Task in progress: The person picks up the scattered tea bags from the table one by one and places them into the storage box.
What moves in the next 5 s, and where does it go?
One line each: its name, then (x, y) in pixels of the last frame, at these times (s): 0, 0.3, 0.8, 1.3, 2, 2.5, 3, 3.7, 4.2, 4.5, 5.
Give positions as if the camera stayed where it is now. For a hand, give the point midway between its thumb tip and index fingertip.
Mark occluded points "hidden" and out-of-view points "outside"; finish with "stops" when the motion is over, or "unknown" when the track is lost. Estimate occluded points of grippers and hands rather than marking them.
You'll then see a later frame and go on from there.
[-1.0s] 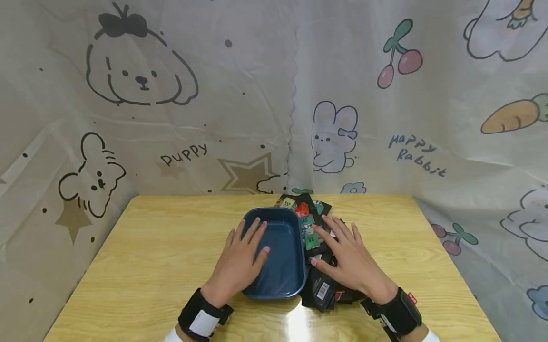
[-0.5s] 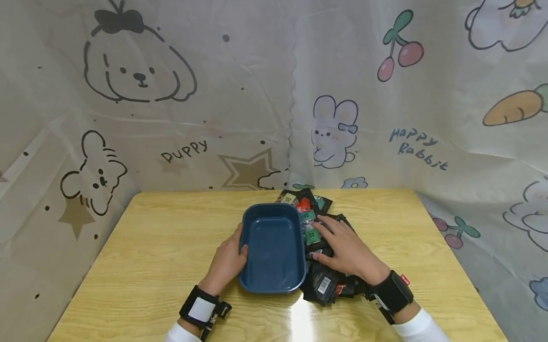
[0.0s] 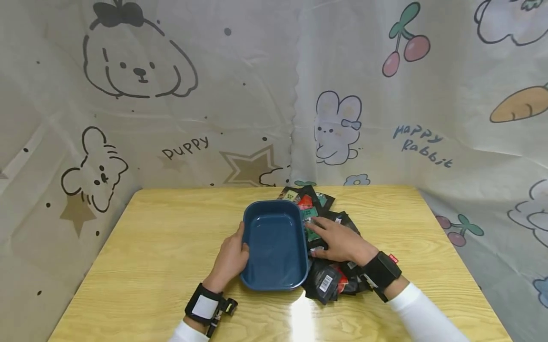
green-label tea bag: (312, 233) (313, 235) (320, 218) (271, 196) (259, 232) stops
black tea bag with barcode: (317, 250) (317, 250) (317, 250) (317, 250) (317, 250) (317, 250) (322, 248) (322, 203) (279, 200) (277, 229) (277, 229)
right hand: (302, 235) (304, 237) (313, 217) (273, 199) (285, 201) (319, 230) (310, 249) (311, 205) (275, 204) (277, 223) (309, 220)

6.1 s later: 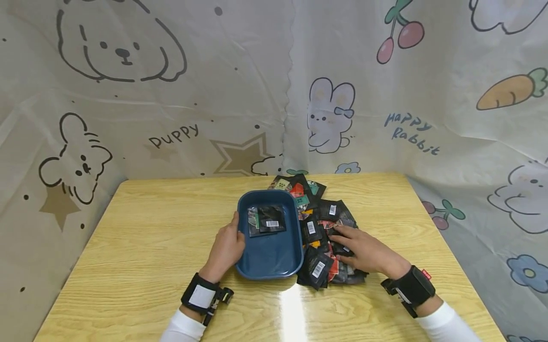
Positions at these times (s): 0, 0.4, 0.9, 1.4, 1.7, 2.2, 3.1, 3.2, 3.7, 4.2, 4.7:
black tea bag with barcode: (344, 245) (347, 232) (302, 198) (254, 204) (270, 217) stops
black tea bag with barcode: (319, 269) (319, 269) (319, 269) (319, 269) (319, 269) (319, 269) (319, 269) (319, 269) (320, 271) (323, 251) (298, 199)
right hand: (326, 244) (337, 231) (297, 199) (254, 205) (251, 209) (284, 199) (307, 274) (306, 271) (305, 268) (312, 248) (289, 202)

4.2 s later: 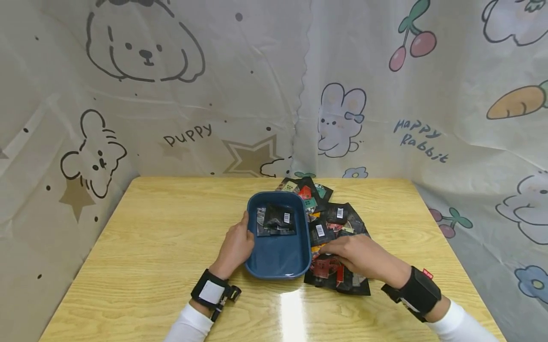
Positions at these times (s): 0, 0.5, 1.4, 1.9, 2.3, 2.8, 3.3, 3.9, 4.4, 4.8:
black tea bag with barcode: (330, 253) (307, 200) (272, 229) stops
black tea bag with barcode: (337, 213) (337, 213) (337, 213) (337, 213) (337, 213) (332, 218) (336, 211) (327, 193) (284, 190) (272, 217)
right hand: (319, 249) (298, 203) (277, 215) (320, 208) (329, 217) (317, 216) (329, 207) (321, 192) (279, 190) (271, 211)

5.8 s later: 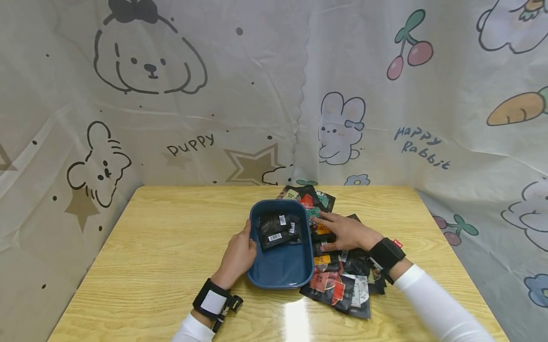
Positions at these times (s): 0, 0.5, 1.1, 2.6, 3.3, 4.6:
orange-label tea bag: (323, 230) (321, 227) (293, 218) (276, 257) stops
black tea bag with barcode: (354, 259) (354, 259) (354, 259) (354, 259) (355, 256) (297, 238)
right hand: (309, 231) (315, 227) (294, 217) (334, 242) (338, 255) (284, 239)

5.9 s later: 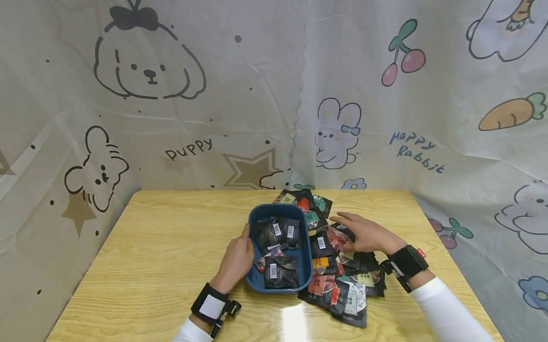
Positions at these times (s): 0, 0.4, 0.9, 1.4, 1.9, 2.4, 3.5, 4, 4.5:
pink-label tea bag: (339, 238) (339, 238) (337, 235) (326, 231) (336, 231) (339, 216) (270, 246) stops
right hand: (327, 231) (328, 239) (328, 232) (321, 235) (328, 229) (332, 212) (283, 207) (294, 200) (284, 203)

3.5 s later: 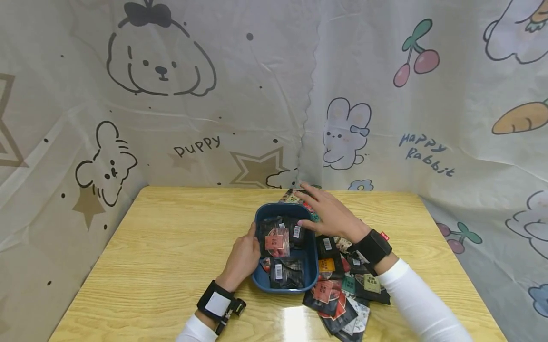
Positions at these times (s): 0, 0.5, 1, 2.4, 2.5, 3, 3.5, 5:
pale yellow-label tea bag: (292, 197) (292, 197) (293, 197) (316, 181) (313, 180) (274, 227) (273, 236) (273, 236)
red-label tea bag: (314, 205) (314, 205) (314, 205) (314, 205) (314, 205) (314, 205) hidden (317, 188)
right hand: (290, 207) (301, 199) (290, 203) (305, 180) (304, 182) (274, 223) (279, 213) (303, 190)

